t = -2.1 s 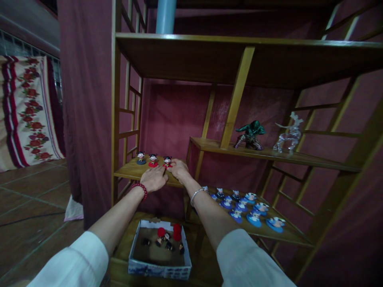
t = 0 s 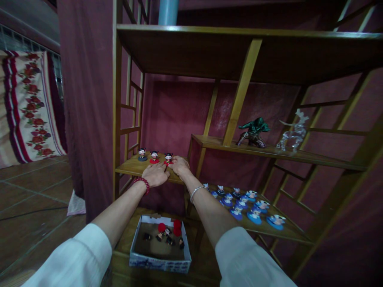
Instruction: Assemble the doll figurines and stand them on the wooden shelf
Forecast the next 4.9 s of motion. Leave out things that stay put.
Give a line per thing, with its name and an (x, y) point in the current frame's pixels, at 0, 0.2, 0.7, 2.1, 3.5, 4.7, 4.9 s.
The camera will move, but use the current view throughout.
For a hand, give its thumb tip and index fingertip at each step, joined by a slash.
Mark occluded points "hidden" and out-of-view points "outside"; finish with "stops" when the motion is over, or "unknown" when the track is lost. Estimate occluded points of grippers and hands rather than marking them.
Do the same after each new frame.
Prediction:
left hand: (169, 172)/(167, 166) (169, 171)/(167, 166) (165, 173)/(166, 170) (157, 242)/(161, 231) (145, 232)/(144, 230) (147, 230)/(147, 226) (147, 230)/(148, 225)
right hand: (168, 165)/(170, 160) (169, 165)/(171, 160) (175, 163)/(174, 158) (160, 230)/(153, 229) (171, 239)/(168, 233) (166, 234)/(163, 227) (166, 232)/(164, 229)

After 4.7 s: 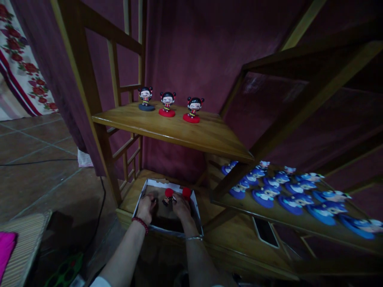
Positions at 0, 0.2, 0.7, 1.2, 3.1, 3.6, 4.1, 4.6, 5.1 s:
doll head with black hair: hidden hidden (174, 198) (166, 196) (154, 196) stops
small dark doll body: (183, 212) (183, 212) (183, 212) (183, 212) (183, 212) (183, 212) (178, 211) (172, 206) (162, 201)
left hand: (153, 198)/(154, 195) (153, 198)/(154, 194) (159, 199)/(160, 196) (164, 201)/(165, 196) (157, 197)/(155, 197) stops
right hand: (175, 202)/(173, 195) (176, 201)/(173, 197) (173, 200)/(173, 195) (166, 198)/(164, 193) (183, 201)/(180, 197) (182, 205)/(179, 199) (180, 209)/(178, 202) (173, 214)/(171, 205) (165, 206)/(162, 200)

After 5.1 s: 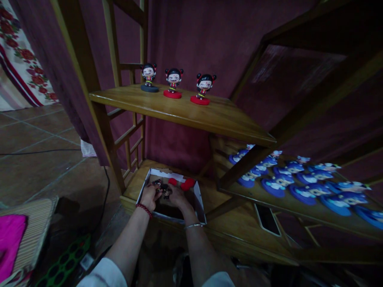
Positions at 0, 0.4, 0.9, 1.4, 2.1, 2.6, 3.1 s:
doll head with black hair: (158, 184) (157, 185) (157, 184) (157, 185) (159, 185) (173, 183) (185, 186)
left hand: (159, 185)/(158, 184) (160, 185)/(158, 184) (160, 185)/(158, 184) (160, 185)/(158, 184) (160, 186)/(158, 184) (174, 191)/(177, 184) (177, 195)/(181, 192)
right hand: (169, 193)/(165, 188) (175, 188)/(172, 182) (171, 190)/(169, 182) (173, 186)/(170, 184) (174, 188)/(171, 184) (171, 186)/(169, 180) (183, 189)/(184, 182)

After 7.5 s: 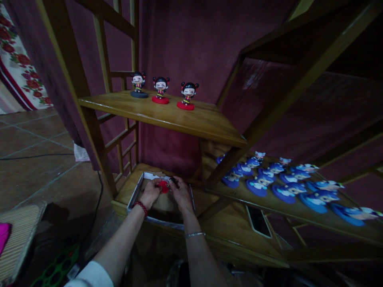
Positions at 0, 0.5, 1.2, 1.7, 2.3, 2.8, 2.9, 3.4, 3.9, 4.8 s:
doll head with black hair: (174, 183) (174, 181) (172, 178) (170, 177) (170, 177) (170, 178) (170, 177) stops

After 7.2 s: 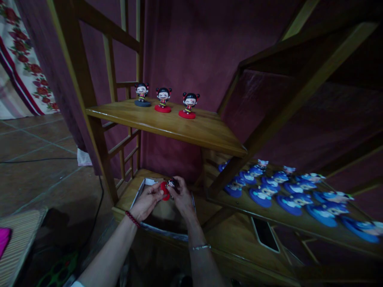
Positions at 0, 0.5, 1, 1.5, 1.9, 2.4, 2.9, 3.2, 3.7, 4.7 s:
doll head with black hair: (172, 183) (172, 183) (172, 184) (171, 185) (172, 188) (174, 194) (172, 198) (176, 200) (176, 204) (172, 210)
round red base: (164, 191) (164, 190) (164, 192) (164, 192) (164, 195) (165, 203) (163, 210) (166, 216) (167, 218) (162, 221)
small dark doll body: (168, 187) (167, 187) (167, 189) (167, 189) (167, 192) (168, 199) (167, 205) (170, 209) (171, 213) (166, 218)
left hand: (166, 192)/(167, 184) (165, 191)/(165, 184) (164, 191)/(166, 186) (164, 188)/(165, 189) (163, 191)/(165, 193) (165, 199)/(167, 200) (163, 205)/(163, 207) (164, 209)/(166, 212) (162, 211)/(166, 213) (158, 208)/(170, 219)
right hand: (170, 187)/(173, 180) (169, 187)/(172, 180) (170, 189)/(171, 181) (168, 188)/(170, 181) (168, 193)/(169, 184) (170, 200)/(171, 190) (168, 206)/(169, 192) (170, 209)/(173, 192) (170, 217)/(172, 196) (170, 224)/(169, 202)

